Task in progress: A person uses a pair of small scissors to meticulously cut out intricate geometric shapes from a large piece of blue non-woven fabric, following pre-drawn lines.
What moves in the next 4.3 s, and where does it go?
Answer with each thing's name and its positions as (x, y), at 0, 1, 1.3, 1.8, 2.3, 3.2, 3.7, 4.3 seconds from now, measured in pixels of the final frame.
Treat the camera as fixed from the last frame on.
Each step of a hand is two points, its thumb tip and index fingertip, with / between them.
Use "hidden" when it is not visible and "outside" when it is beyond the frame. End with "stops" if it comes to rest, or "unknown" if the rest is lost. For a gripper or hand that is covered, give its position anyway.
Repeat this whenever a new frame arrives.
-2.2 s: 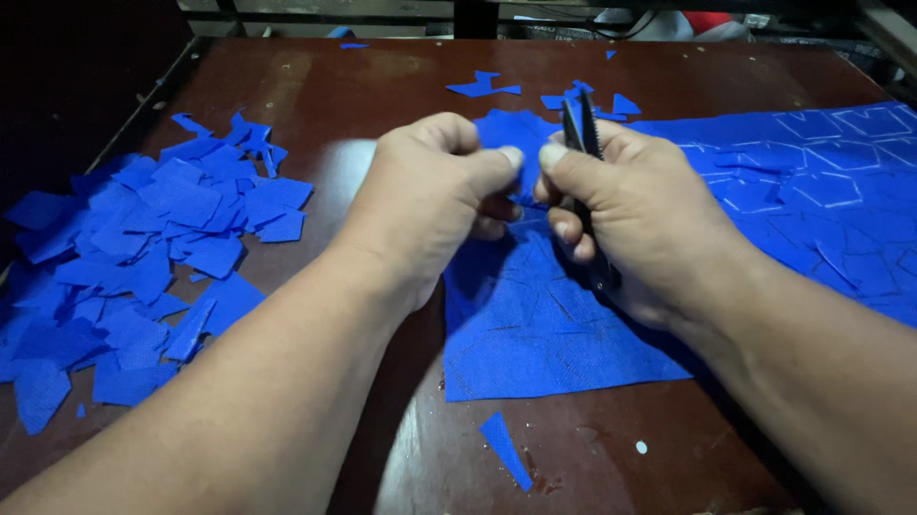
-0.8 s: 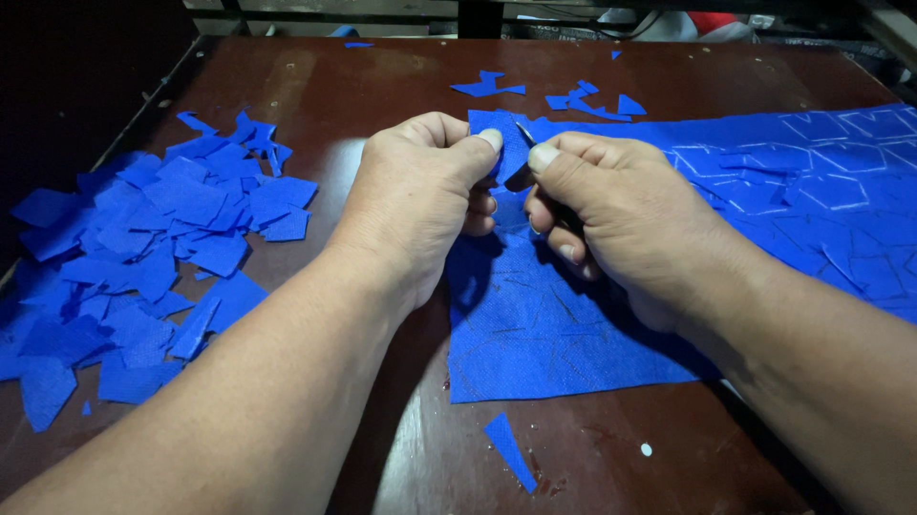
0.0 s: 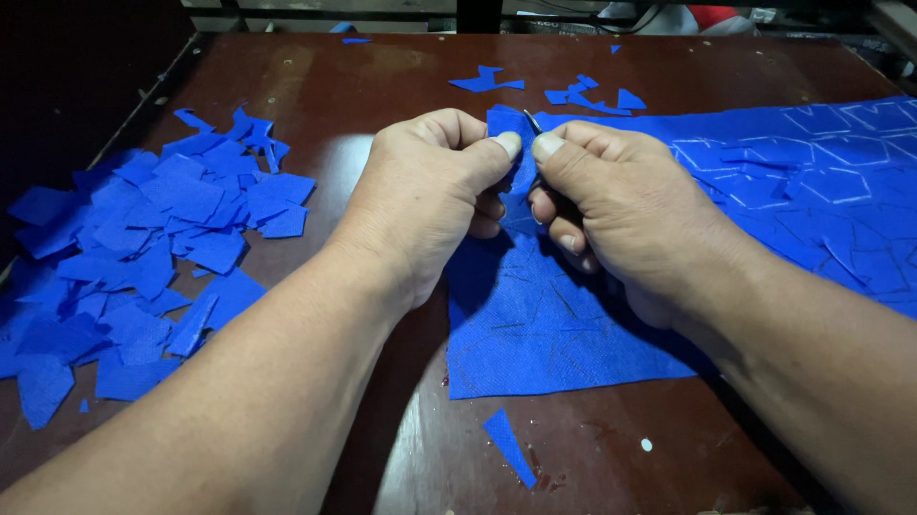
small black scissors: (552, 179) (575, 191) (576, 194) (572, 197) (593, 204) (603, 164) (627, 146) (602, 148)
small blue fabric pentagon: (512, 143) (455, 125) (442, 155) (447, 155) (349, 181) hidden hidden hidden
large blue marked fabric sheet: (709, 232) (709, 232) (709, 232) (709, 232) (709, 232) (709, 232) (709, 232) (657, 255)
left hand: (516, 137)/(493, 162) (438, 108)/(454, 115) (406, 98)/(456, 106) (449, 149)/(436, 96) (195, 107)/(319, 114) (457, 230)/(437, 216) (462, 239)/(425, 233) (546, 120)/(515, 184)
right hand: (532, 135)/(542, 181) (560, 123)/(528, 153) (564, 121)/(526, 151) (547, 130)/(522, 151) (575, 143)/(553, 165) (611, 83)/(557, 115) (600, 166)/(627, 134) (571, 161)/(579, 148)

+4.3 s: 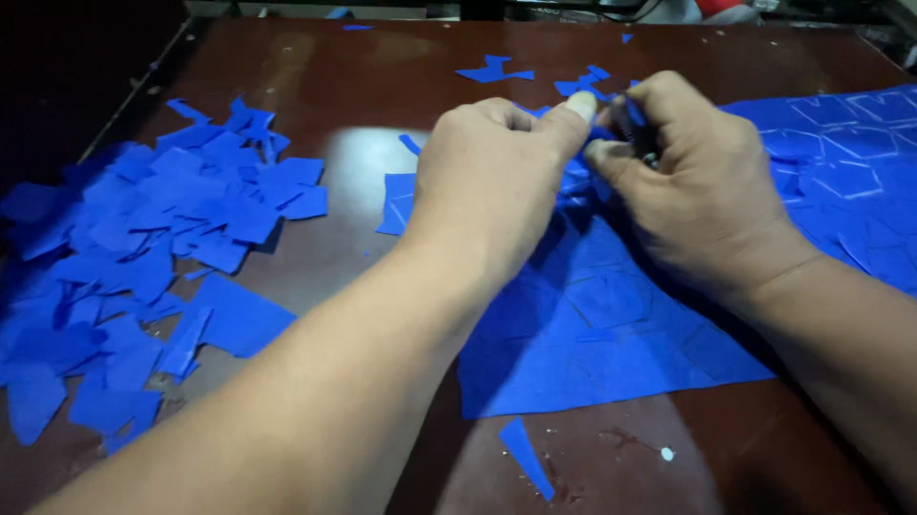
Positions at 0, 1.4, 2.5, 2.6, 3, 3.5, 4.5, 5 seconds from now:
small black scissors: (636, 132) (680, 78) (628, 153) (632, 166) (588, 203) (566, 170) (567, 162) (567, 150)
blue fabric piece with drawn outline: hidden (557, 109) (520, 93) (507, 89) (498, 82) (501, 85) (509, 90) (521, 95)
large blue marked fabric sheet: (702, 243) (732, 239) stops
left hand: (582, 99)/(545, 167) (543, 111)/(536, 134) (531, 119)/(505, 119) (523, 117)/(495, 111) (513, 95)/(487, 96) (527, 97)/(482, 110) (532, 105)/(487, 105) (544, 111)/(511, 112)
right hand: (602, 144)/(612, 131) (668, 71)/(654, 92) (627, 76)/(578, 109) (620, 97)/(572, 112) (572, 144)/(545, 174) (552, 132)/(539, 162) (559, 131)/(550, 155) (564, 131)/(556, 159)

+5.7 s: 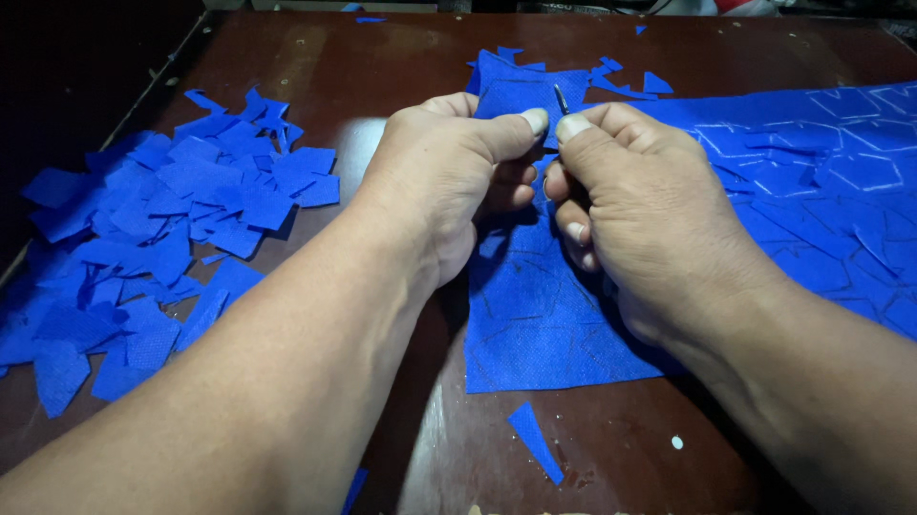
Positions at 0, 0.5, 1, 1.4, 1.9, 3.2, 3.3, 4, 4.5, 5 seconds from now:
small black scissors: (565, 129) (568, 133) (588, 171) (609, 178) (603, 186) (589, 179) (589, 179) (611, 183) (607, 194) (599, 186)
blue fabric piece with drawn outline: (523, 97) (523, 99) (514, 98) (497, 92) (516, 109) (540, 123) (539, 124) (527, 110) (514, 109) (547, 132)
left hand: (546, 120)/(518, 120) (552, 122)/(529, 121) (547, 119)/(526, 117) (521, 103)/(501, 106) (537, 119)/(526, 117) (545, 105)/(515, 138) (545, 109)/(515, 139) (522, 100)/(507, 116) (507, 91)/(495, 114) (551, 110)/(527, 134)
right hand: (561, 121)/(556, 148) (562, 117)/(557, 144) (582, 112)/(574, 146) (587, 112)/(557, 143) (589, 150)/(570, 186) (575, 135)/(578, 180) (576, 137)/(584, 184) (598, 117)/(580, 117) (580, 130)/(546, 166) (579, 138)/(582, 185)

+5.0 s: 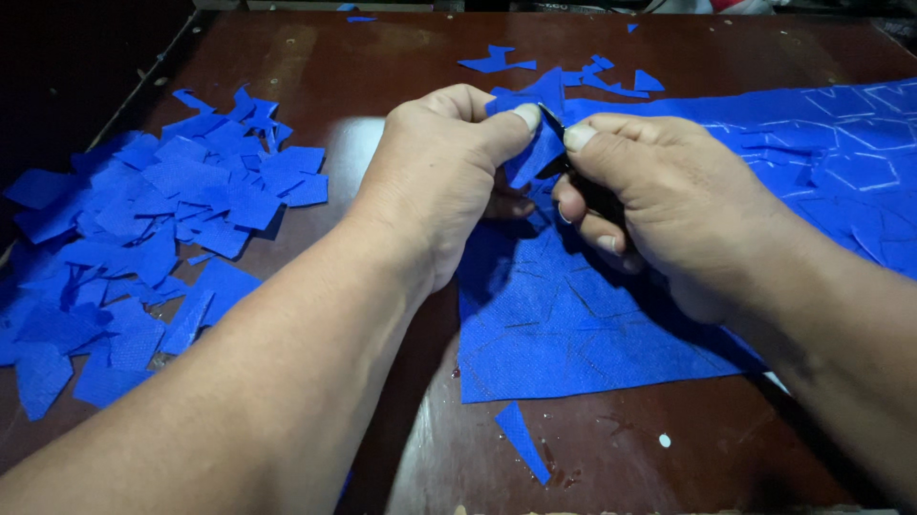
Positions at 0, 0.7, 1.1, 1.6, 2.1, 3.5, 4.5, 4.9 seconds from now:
small black scissors: (587, 183) (588, 178) (614, 178) (621, 177) (593, 183) (627, 130) (632, 174) (597, 191)
blue fabric piece with drawn outline: (534, 129) (545, 134) (543, 139) (540, 127) (542, 120) (563, 176) (545, 129) (512, 112)
left hand: (538, 107)/(514, 131) (558, 118)/(523, 145) (549, 151)/(522, 147) (537, 119)/(520, 131) (540, 105)/(517, 130) (559, 174)/(560, 167) (546, 132)/(520, 137) (504, 97)/(488, 108)
right hand: (567, 135)/(571, 182) (571, 129)/(579, 169) (602, 110)/(571, 135) (624, 89)/(564, 136) (569, 119)/(563, 165) (573, 153)/(585, 143) (585, 133)/(590, 149) (579, 126)/(546, 159)

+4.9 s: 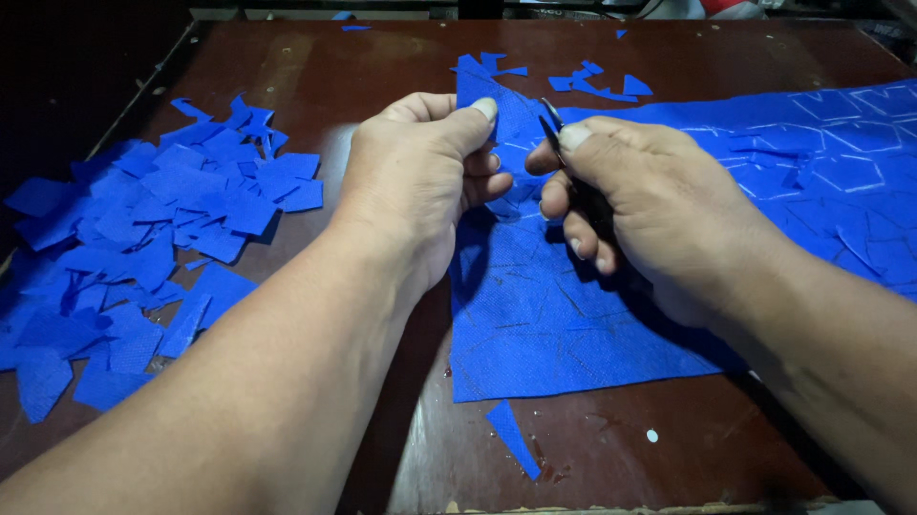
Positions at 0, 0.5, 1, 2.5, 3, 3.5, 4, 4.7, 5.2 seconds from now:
small black scissors: (585, 193) (575, 185) (576, 188) (625, 170) (578, 193) (572, 197) (570, 197) (582, 192) (602, 166)
blue fabric piece with drawn outline: (502, 117) (511, 122) (511, 122) (560, 148) (514, 111) (517, 114) (524, 116) (512, 107) (529, 132)
left hand: (493, 103)/(478, 114) (513, 112)/(493, 122) (515, 113)/(494, 122) (562, 165)/(536, 164) (495, 106)/(492, 108) (496, 105)/(492, 104) (508, 110)/(498, 113) (496, 116)/(484, 112) (518, 123)/(508, 126)
right hand: (565, 131)/(535, 163) (559, 137)/(535, 170) (555, 137)/(536, 168) (568, 140)/(583, 137) (561, 129)/(525, 165) (552, 134)/(519, 174) (549, 133)/(522, 174) (560, 129)/(526, 169) (567, 124)/(551, 140)

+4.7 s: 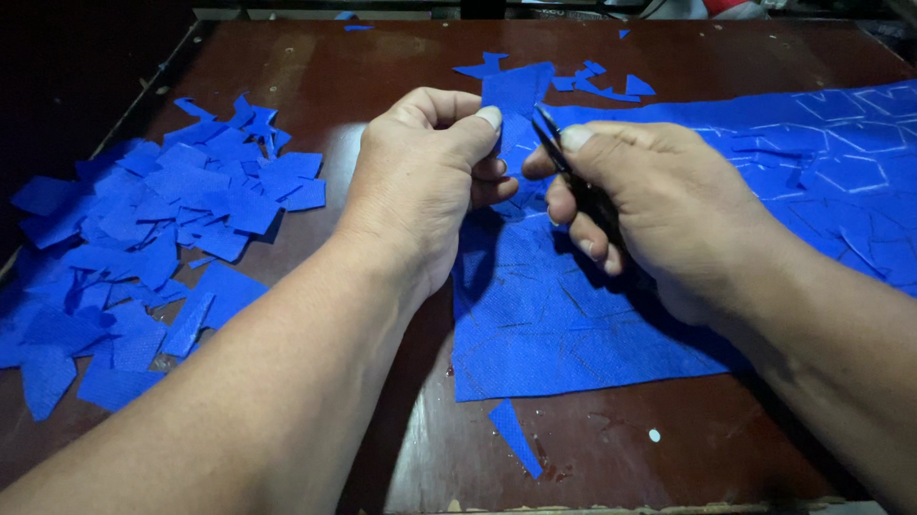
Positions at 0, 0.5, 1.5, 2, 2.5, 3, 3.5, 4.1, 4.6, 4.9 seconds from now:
small black scissors: (585, 190) (604, 164) (582, 191) (578, 191) (574, 183) (607, 175) (613, 179) (609, 181) (582, 189) (579, 186)
blue fabric piece with drawn outline: (514, 106) (531, 131) (517, 123) (518, 126) (529, 132) (519, 131) (543, 164) (530, 130) (530, 134) (539, 143)
left hand: (498, 114)/(486, 111) (520, 122)/(511, 124) (519, 129)/(503, 120) (527, 129)/(504, 123) (542, 127)/(504, 136) (514, 133)/(504, 122) (537, 148)/(544, 135) (521, 120)/(515, 120) (525, 111)/(510, 130) (536, 118)/(520, 136)
right hand: (562, 128)/(528, 168) (569, 122)/(553, 139) (561, 133)/(539, 165) (554, 136)/(541, 170) (554, 131)/(560, 173) (596, 106)/(561, 140) (598, 98)/(559, 125) (593, 113)/(550, 138) (565, 138)/(568, 191) (563, 136)/(566, 189)

